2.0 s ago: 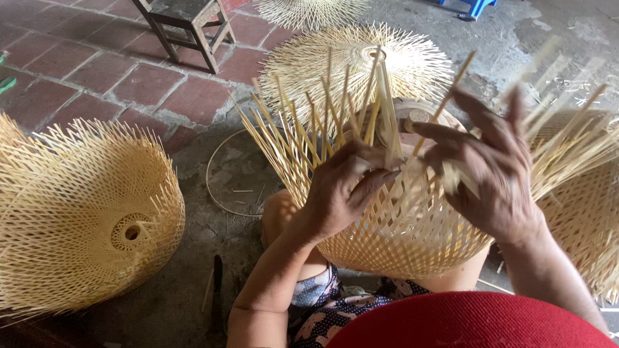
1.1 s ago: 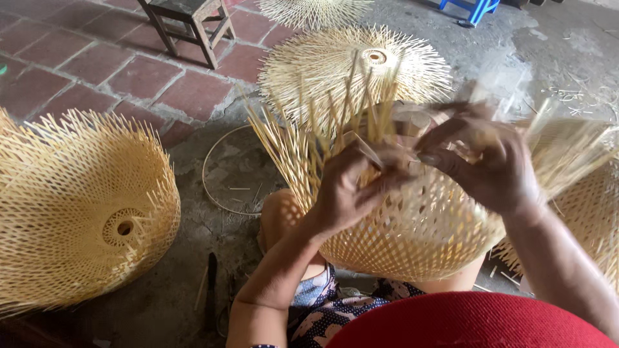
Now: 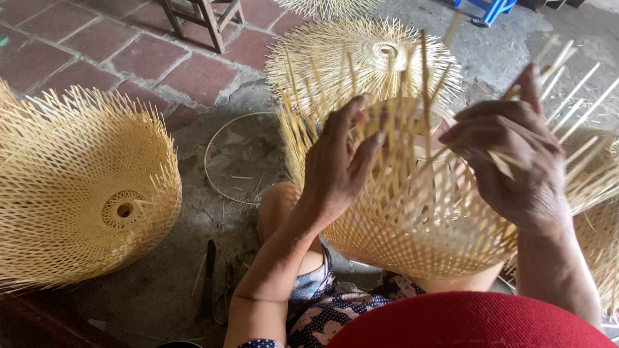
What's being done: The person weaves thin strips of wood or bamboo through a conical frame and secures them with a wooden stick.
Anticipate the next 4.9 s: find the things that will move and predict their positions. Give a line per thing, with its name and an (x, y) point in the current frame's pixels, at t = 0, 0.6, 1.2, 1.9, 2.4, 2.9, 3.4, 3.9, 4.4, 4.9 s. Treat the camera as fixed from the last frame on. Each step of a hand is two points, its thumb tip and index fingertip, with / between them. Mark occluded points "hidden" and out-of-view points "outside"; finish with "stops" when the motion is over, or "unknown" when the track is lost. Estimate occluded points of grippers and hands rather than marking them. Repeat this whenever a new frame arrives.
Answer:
partly woven bamboo basket on a wooden form: (414, 196) (428, 200) (424, 204) (428, 208) (428, 207) (429, 207) (424, 210) (435, 209) (427, 211) (429, 212)
left hand: (373, 137)/(362, 102) (417, 172)/(413, 157) (440, 192)/(448, 142) (446, 201)/(440, 148) (432, 198)/(430, 169) (448, 200)/(447, 184) (452, 209)/(444, 201) (448, 216)/(445, 205) (439, 200)/(449, 201) (438, 187)/(435, 177)
right hand: (458, 136)/(453, 147) (507, 157)/(508, 170) (498, 149)/(496, 160) (470, 190)/(479, 174) (465, 179)/(478, 172) (469, 183)/(486, 169) (470, 188)/(462, 180) (479, 204)/(493, 194) (464, 165)/(471, 153) (471, 189)/(482, 164)

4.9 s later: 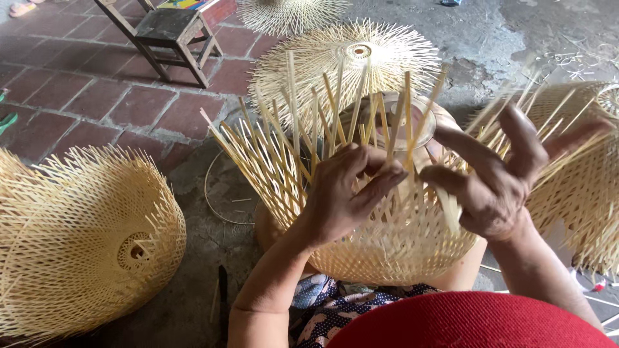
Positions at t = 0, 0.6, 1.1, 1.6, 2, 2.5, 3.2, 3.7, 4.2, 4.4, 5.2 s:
partly woven bamboo basket on a wooden form: (389, 206) (387, 205) (387, 204) (380, 204) (376, 205) (373, 198) (380, 197) (381, 199) (387, 199) (383, 198) (381, 198)
left hand: (398, 179)/(391, 170) (407, 191)/(407, 184) (400, 182)/(394, 182) (373, 170)/(365, 149) (356, 163)/(351, 149) (391, 180)/(389, 141) (400, 186)/(394, 184) (422, 204)/(416, 201) (395, 181)/(398, 187) (414, 198)/(407, 191) (355, 160)/(343, 117)
right hand: (419, 177)/(421, 152) (405, 157)/(407, 156) (399, 151)/(398, 138) (396, 143)/(399, 144) (419, 146)/(417, 151) (443, 149)/(449, 146) (418, 142)/(428, 152) (408, 169)/(403, 159) (416, 158)/(419, 134) (402, 166)/(398, 144) (409, 147)/(411, 150)

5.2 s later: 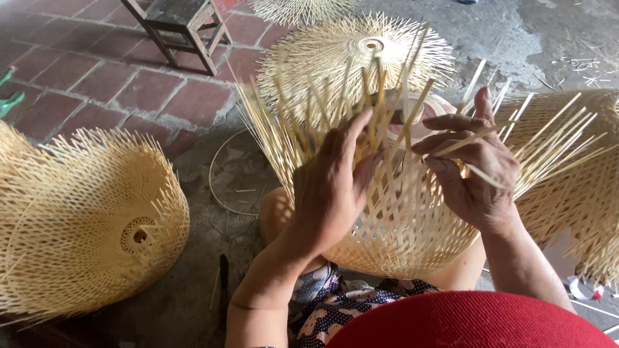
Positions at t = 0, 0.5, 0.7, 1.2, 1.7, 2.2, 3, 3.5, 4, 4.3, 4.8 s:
left hand: (369, 159)/(361, 115) (389, 160)/(373, 114) (404, 176)/(392, 143) (409, 198)/(402, 150) (407, 176)/(390, 152) (407, 182)/(394, 172) (411, 187)/(392, 184) (405, 184)/(379, 184) (411, 189)/(411, 184) (402, 179)/(396, 176) (399, 181)/(397, 173)
right hand: (425, 148)/(427, 152) (485, 162)/(484, 170) (495, 164)/(493, 170) (462, 154)/(467, 164) (455, 150)/(456, 153) (453, 143)/(449, 149) (428, 152)/(440, 146) (450, 166)/(451, 163) (429, 163)/(434, 159) (423, 153)/(428, 142) (416, 169)/(417, 153)

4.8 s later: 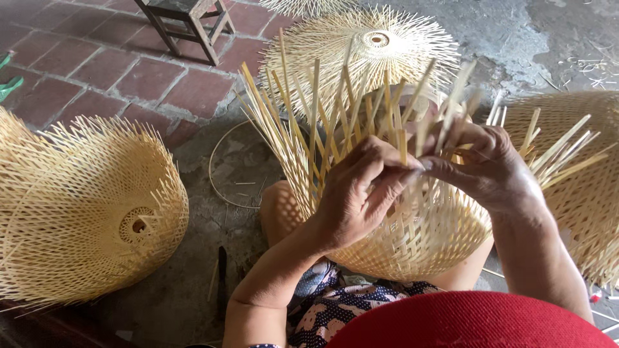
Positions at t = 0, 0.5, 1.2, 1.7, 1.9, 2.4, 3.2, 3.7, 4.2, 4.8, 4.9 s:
partly woven bamboo basket on a wooden form: (398, 196) (397, 195) (393, 198) (400, 197) (400, 196) (402, 197) (392, 197) (393, 187) (407, 187) (415, 187) (418, 186)
left hand: (410, 177)/(408, 168) (376, 162)/(366, 118) (389, 178)/(394, 143) (385, 183)/(396, 192) (398, 192)/(399, 195) (393, 183)/(391, 169) (373, 159)/(359, 118) (422, 173)/(429, 134) (420, 169)/(416, 155) (424, 190)/(425, 177) (396, 194)/(405, 195)
right hand: (426, 165)/(428, 149) (421, 147)/(425, 146) (417, 161)/(423, 163) (408, 156)/(412, 146) (406, 165)/(401, 151) (405, 153)/(403, 128) (428, 160)/(435, 172) (491, 150)/(493, 147) (479, 153)/(484, 151) (479, 163)/(502, 144) (472, 158)/(486, 142)

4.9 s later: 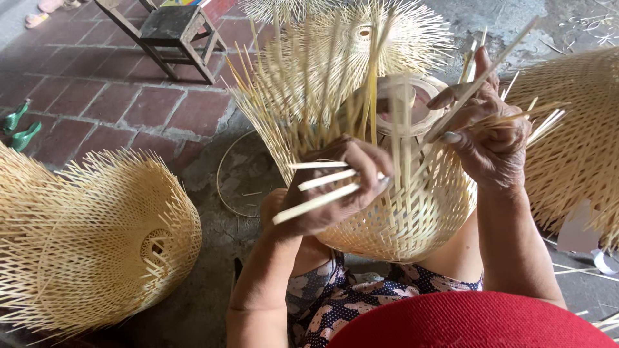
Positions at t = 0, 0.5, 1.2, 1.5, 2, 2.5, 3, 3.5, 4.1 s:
partly woven bamboo basket on a wooden form: (385, 179) (385, 180) (385, 183) (386, 182) (386, 185) (383, 182) (381, 187) (378, 188) (367, 190)
left hand: (361, 190)/(371, 190) (404, 173)/(374, 93) (407, 172)/(389, 160) (392, 168)/(382, 166) (390, 170)/(374, 160) (386, 169)/(388, 172) (396, 184)/(392, 182) (388, 182)/(383, 177) (350, 145)/(332, 105)
right hand: (437, 143)/(446, 126) (430, 141)/(444, 122) (428, 157)/(427, 144) (419, 150)/(420, 126) (404, 156)/(410, 147) (392, 140)/(394, 128) (393, 138)/(397, 113) (397, 149)/(396, 135) (396, 129)/(393, 130)

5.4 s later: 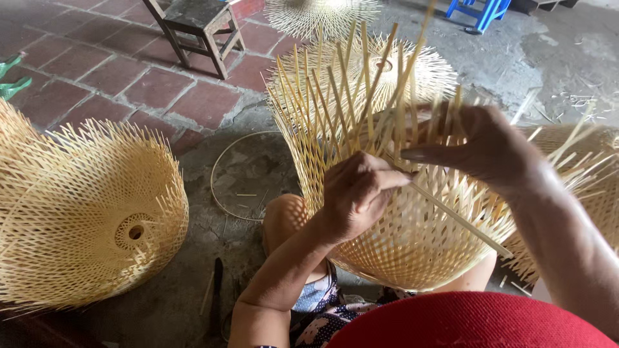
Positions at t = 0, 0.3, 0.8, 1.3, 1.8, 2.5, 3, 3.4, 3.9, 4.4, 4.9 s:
left hand: (396, 173)/(397, 180) (406, 174)/(399, 144) (393, 158)/(385, 125) (394, 149)/(387, 108) (423, 170)/(421, 163) (422, 195)/(413, 188) (427, 196)/(417, 187) (429, 191)/(420, 182) (429, 200)/(420, 187) (413, 185)/(415, 143) (417, 184)/(391, 121)
right hand: (412, 153)/(412, 122) (424, 154)/(435, 137) (433, 152)/(437, 159) (497, 177)/(488, 195) (523, 183)/(532, 175) (453, 181)/(451, 148) (455, 203)/(455, 192) (464, 167)/(469, 168) (450, 173)/(451, 136) (446, 155)/(456, 134) (437, 164)/(448, 156)

